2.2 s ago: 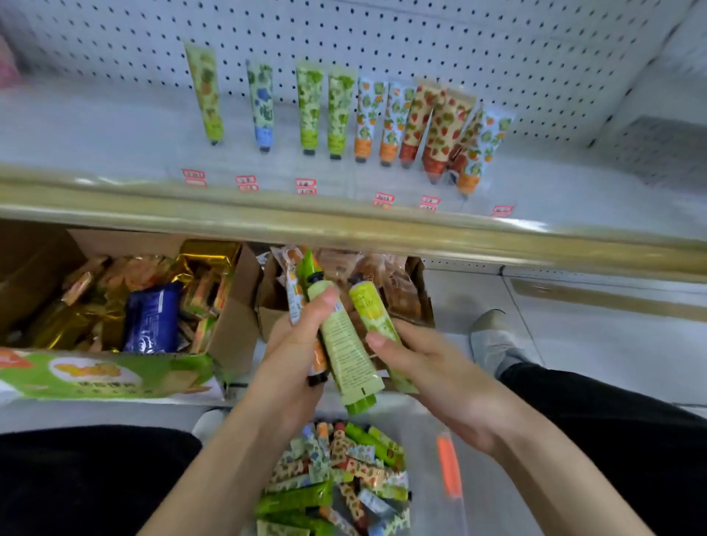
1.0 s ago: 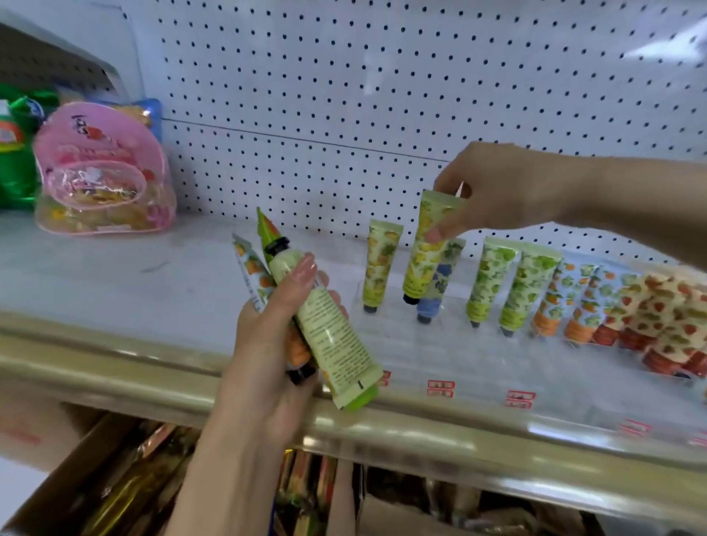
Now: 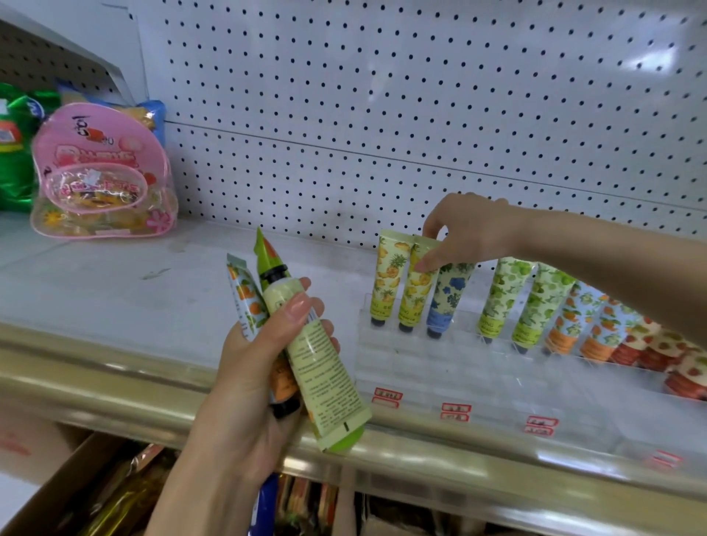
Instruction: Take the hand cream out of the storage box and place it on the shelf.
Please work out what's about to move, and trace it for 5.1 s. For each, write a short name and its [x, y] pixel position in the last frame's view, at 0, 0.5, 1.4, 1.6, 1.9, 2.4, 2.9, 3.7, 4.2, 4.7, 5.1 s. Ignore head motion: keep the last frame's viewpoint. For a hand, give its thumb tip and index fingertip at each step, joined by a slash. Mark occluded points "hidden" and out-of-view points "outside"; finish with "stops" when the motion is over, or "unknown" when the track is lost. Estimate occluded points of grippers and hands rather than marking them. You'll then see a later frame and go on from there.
yellow-green pineapple hand cream tube: [317, 365] [331, 360] [374, 347] [424, 314] [427, 312] [421, 323] [414, 293] [388, 289] stops
large bright green hand cream tube: [268, 257] [274, 263] [331, 360] [331, 360] [334, 369] [322, 367] [315, 364] [300, 362] [312, 361] [319, 354] [500, 467]
light blue orange-print hand cream tube: [258, 329] [269, 334] [285, 361] [285, 359] [284, 364] [278, 363] [273, 362] [251, 359] [261, 362] [270, 358] [430, 441]
left hand: [308, 331]/[317, 285] [341, 316]/[330, 287] [328, 306]/[342, 307] [334, 314]/[343, 308] [336, 315]/[356, 310] [348, 333]/[332, 304] [348, 336]/[327, 300] [300, 321]/[300, 288] [311, 324]/[308, 293] [309, 316]/[326, 299] [568, 457]/[510, 400]
right hand: [407, 262]/[430, 243] [405, 243]/[407, 242] [384, 375]/[397, 374] [447, 332]/[457, 337] [468, 332]/[466, 322] [460, 347]/[452, 321] [459, 297]/[430, 287] [395, 271]/[403, 267] [392, 271]/[400, 272] [393, 271]/[406, 272] [539, 358]/[494, 348]

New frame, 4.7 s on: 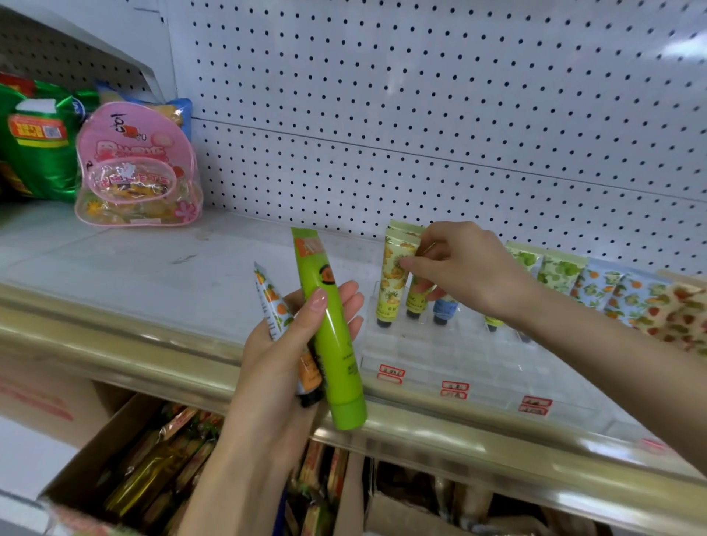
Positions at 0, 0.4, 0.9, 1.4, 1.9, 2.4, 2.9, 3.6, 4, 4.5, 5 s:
large bright green hand cream tube: [329, 329] [461, 417] outside outside outside outside outside outside outside outside outside
light blue orange-print hand cream tube: [285, 332] [408, 397] outside outside [643, 366] [638, 359] [624, 356] [645, 355] [631, 354] [646, 350] [686, 361]
left hand: [320, 294]/[337, 282] [536, 410]/[500, 374] outside outside outside outside/[692, 329] outside/[681, 336] outside/[698, 328] outside/[687, 327] outside/[702, 321] outside
right hand: [400, 258]/[413, 260] [518, 329]/[484, 324] outside outside outside outside outside outside outside outside outside

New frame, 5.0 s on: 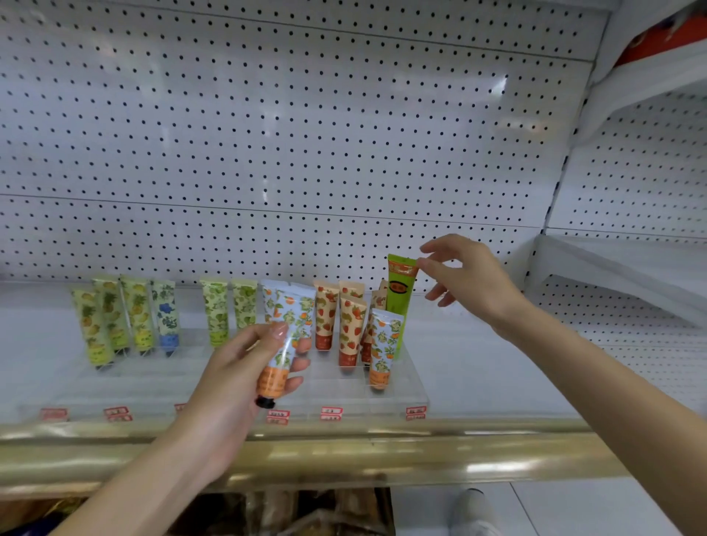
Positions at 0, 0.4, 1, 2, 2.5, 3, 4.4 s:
light blue orange-print hand cream tube: [283, 348] [292, 351] [266, 324] [288, 330] stops
left hand: [285, 329]/[298, 328] [295, 337]/[314, 330] [237, 412]/[247, 364] [245, 443]/[253, 397] [219, 474]/[239, 387] outside outside
right hand: [421, 256]/[419, 250] [313, 309]/[319, 315] [277, 297]/[291, 296] [293, 309]/[311, 302] [273, 363]/[263, 304] outside outside

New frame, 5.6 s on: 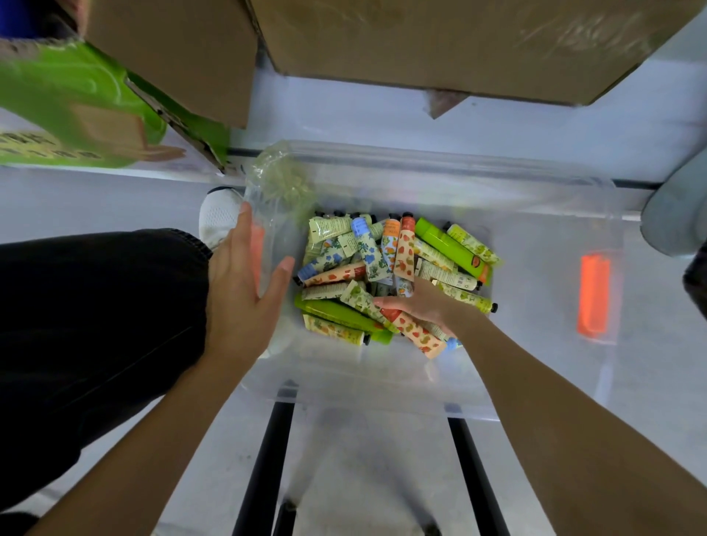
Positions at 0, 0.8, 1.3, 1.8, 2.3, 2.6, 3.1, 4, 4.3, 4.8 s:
beige strawberry hand cream tube: [416, 333] [430, 333] [365, 115] hidden hidden hidden hidden hidden hidden hidden
pale green leaf-print hand cream tube: [365, 304] [380, 307] outside hidden hidden hidden hidden hidden hidden hidden
left hand: [289, 255]/[244, 201] [286, 257]/[247, 204] [179, 32]/[327, 153] unknown
right hand: [364, 299]/[385, 280] [372, 327]/[387, 295] outside/[218, 4] unknown

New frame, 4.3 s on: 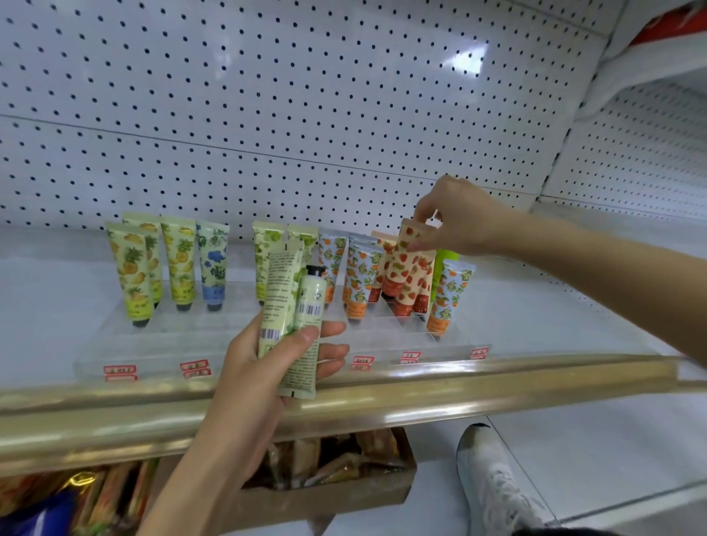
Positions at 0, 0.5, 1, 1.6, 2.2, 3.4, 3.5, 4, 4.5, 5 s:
beige strawberry hand cream tube: [405, 259] [388, 274] [386, 277] [369, 273] stops
blueberry-print hand cream tube: [305, 332] [294, 325] [294, 325] [308, 332] [298, 352] [309, 342] [296, 318] [224, 241] [223, 251] [225, 259]
pale green leaf-print hand cream tube: [278, 302] [268, 298] [268, 295] [284, 302] [278, 312] [153, 336] [108, 338] [120, 322] [131, 319] [133, 319]
left hand: [317, 333]/[320, 299] [307, 328]/[310, 296] [307, 326]/[313, 296] [321, 332]/[325, 301] [312, 344]/[327, 318] [132, 332]/[176, 308] [91, 342]/[132, 319] [130, 337]/[101, 304] [135, 340]/[114, 304] [135, 338]/[113, 304]
right hand: [401, 246]/[414, 231] [385, 261]/[396, 244] [382, 262]/[394, 247] [393, 242]/[387, 219] [304, 314]/[312, 319] [319, 358]/[303, 330] [302, 329]/[302, 311] [248, 241]/[277, 220] [232, 252]/[254, 215] [231, 260]/[254, 221]

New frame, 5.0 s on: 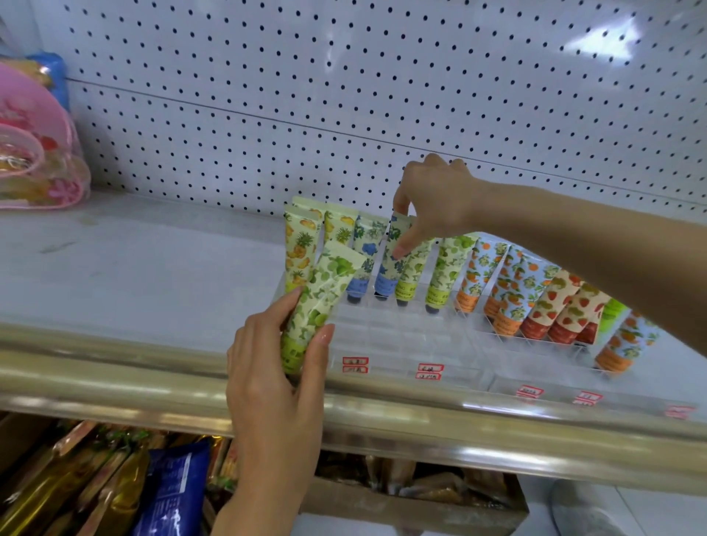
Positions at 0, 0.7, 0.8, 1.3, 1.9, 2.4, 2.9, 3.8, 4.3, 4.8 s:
blueberry-print hand cream tube: [394, 255] [393, 261] [410, 262] [410, 262] [410, 262] [410, 262] [410, 262] hidden hidden hidden
pale green leaf-print hand cream tube: [319, 307] [324, 308] [327, 307] [374, 322] [501, 266] [459, 285] [457, 285] hidden hidden hidden
left hand: [323, 327]/[301, 289] [330, 325]/[308, 287] [332, 328]/[309, 285] [377, 344]/[352, 295] [450, 388]/[418, 343] [449, 389]/[421, 358] [452, 388]/[424, 357] outside outside outside
right hand: [384, 255]/[404, 216] [396, 250]/[391, 211] [407, 240]/[394, 198] [400, 314]/[393, 312] [500, 242]/[517, 242] [465, 264]/[501, 260] [459, 259]/[474, 243] outside outside outside

